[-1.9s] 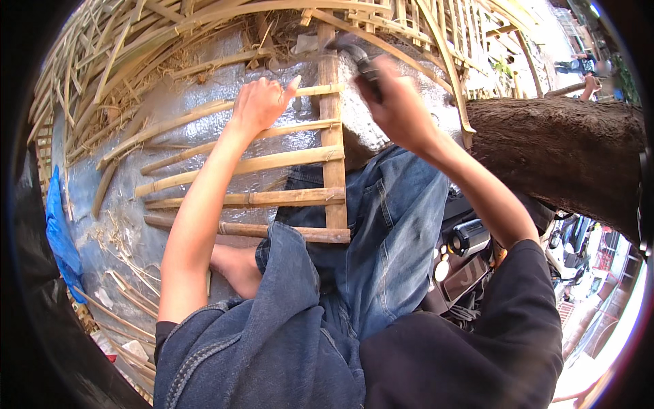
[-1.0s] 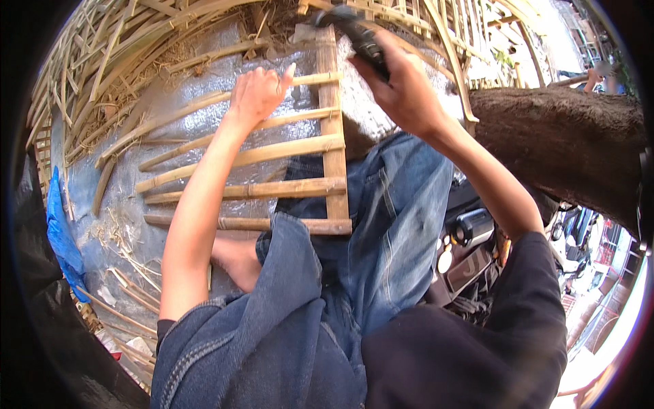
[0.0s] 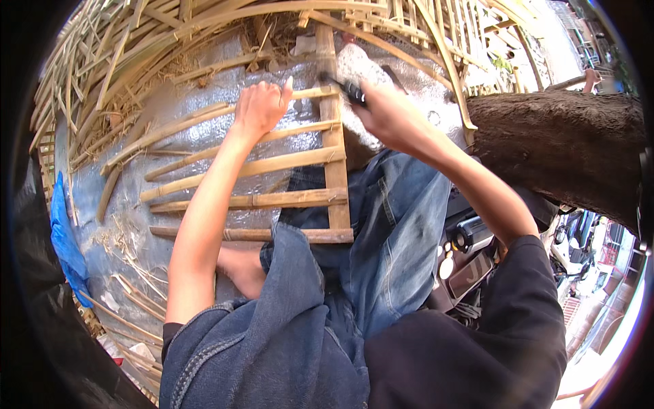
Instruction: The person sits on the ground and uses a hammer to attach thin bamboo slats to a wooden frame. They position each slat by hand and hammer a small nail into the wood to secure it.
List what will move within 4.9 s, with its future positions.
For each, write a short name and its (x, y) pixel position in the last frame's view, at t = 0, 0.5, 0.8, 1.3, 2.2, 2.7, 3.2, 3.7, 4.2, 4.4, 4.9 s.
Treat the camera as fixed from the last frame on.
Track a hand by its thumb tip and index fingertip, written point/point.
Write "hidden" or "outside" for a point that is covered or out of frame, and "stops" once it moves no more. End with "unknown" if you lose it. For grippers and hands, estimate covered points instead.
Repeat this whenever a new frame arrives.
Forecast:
black multi-tool claw hammer: (353, 92) (357, 83) (359, 71) (406, 92) (417, 103) (380, 73) (367, 86) (376, 67) (374, 66) (369, 90) (376, 77)
bamboo frame with thin slats: (333, 154) (335, 151) (330, 155) (325, 153) (306, 163) (329, 161) (341, 164) (343, 161) stops
left hand: (290, 84)/(272, 101) (289, 83)/(271, 100) (291, 81)/(275, 96) (291, 84)/(270, 96) (285, 99)/(254, 109) (294, 102)/(259, 120) (293, 101)/(270, 120) (298, 102)/(273, 117) (296, 98)/(266, 122) (297, 99)/(267, 120) (298, 98)/(269, 116)
right hand: (357, 94)/(366, 86) (354, 92)/(365, 84) (357, 81)/(370, 73) (387, 99)/(391, 112) (407, 108)/(402, 106) (371, 89)/(369, 84) (366, 89)/(380, 101) (368, 94)/(378, 93) (366, 88)/(380, 81) (364, 105)/(373, 90) (368, 101)/(380, 92)

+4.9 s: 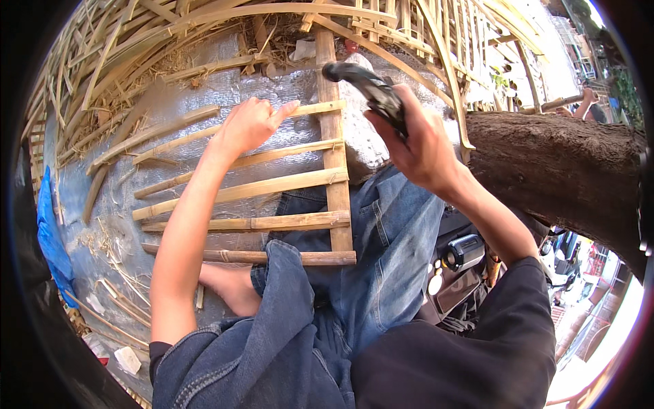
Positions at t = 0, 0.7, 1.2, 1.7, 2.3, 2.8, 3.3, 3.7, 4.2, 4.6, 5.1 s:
black multi-tool claw hammer: (380, 97) (360, 109) (365, 110) (410, 52) (374, 82) (357, 116) (364, 107) (367, 109) (377, 94) (416, 139) (403, 137)
bamboo frame with thin slats: (336, 175) (332, 176) (335, 175) (337, 172) (335, 176) (332, 174) (334, 176) (334, 175) (331, 173) (334, 175) (293, 217)
left hand: (294, 110)/(262, 126) (293, 103)/(263, 125) (293, 107)/(264, 129) (283, 113)/(286, 106) (283, 109)/(276, 114) (278, 111)/(281, 107) (291, 112)/(263, 127) (290, 108)/(261, 126) (291, 105)/(263, 116) (272, 119)/(258, 113) (241, 146)/(230, 139)
right hand: (370, 122)/(382, 113) (363, 118)/(380, 108) (365, 119)/(380, 109) (395, 79)/(385, 72) (374, 103)/(386, 98) (362, 131)/(375, 122) (364, 124)/(377, 120) (363, 122)/(376, 120) (372, 112)/(380, 118) (413, 145)/(400, 162) (399, 144)/(387, 160)

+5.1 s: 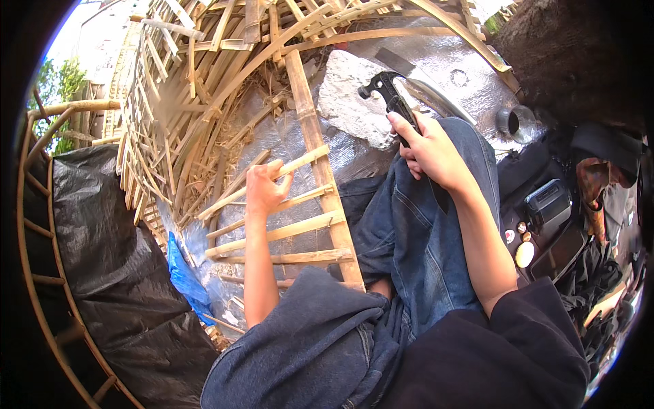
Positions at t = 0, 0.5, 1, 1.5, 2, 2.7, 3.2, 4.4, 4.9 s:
black multi-tool claw hammer: (398, 105) (401, 100) (426, 82) (408, 106) (395, 116) (388, 114) (408, 114) (372, 90) (359, 100)
left hand: (291, 172)/(282, 170) (297, 179)/(275, 167) (266, 244)/(266, 243) (291, 248)/(288, 250) (281, 250)/(278, 253) (274, 242)/(271, 244) (282, 249)/(279, 252) (321, 226)/(318, 224) (320, 226)/(316, 225)
right hand: (392, 115)/(397, 135) (408, 103)/(410, 118) (423, 80)/(428, 96) (396, 123)/(405, 129) (384, 130)/(394, 139) (379, 132)/(390, 139) (392, 131)/(398, 137) (377, 106)/(388, 84) (374, 104)/(385, 86)

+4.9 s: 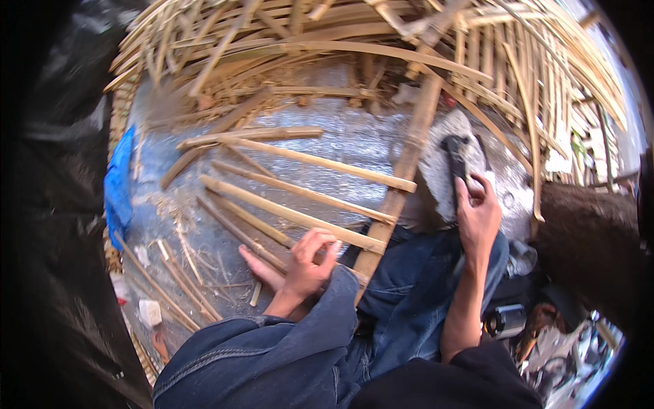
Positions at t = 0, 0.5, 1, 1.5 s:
left hand: (338, 244)/(335, 241) (327, 245)/(324, 243) (385, 288)/(390, 230) (310, 250)/(352, 213)
right hand: (464, 182)/(478, 174) (509, 187)/(496, 166) (415, 202)/(420, 171) (366, 241)/(407, 194)

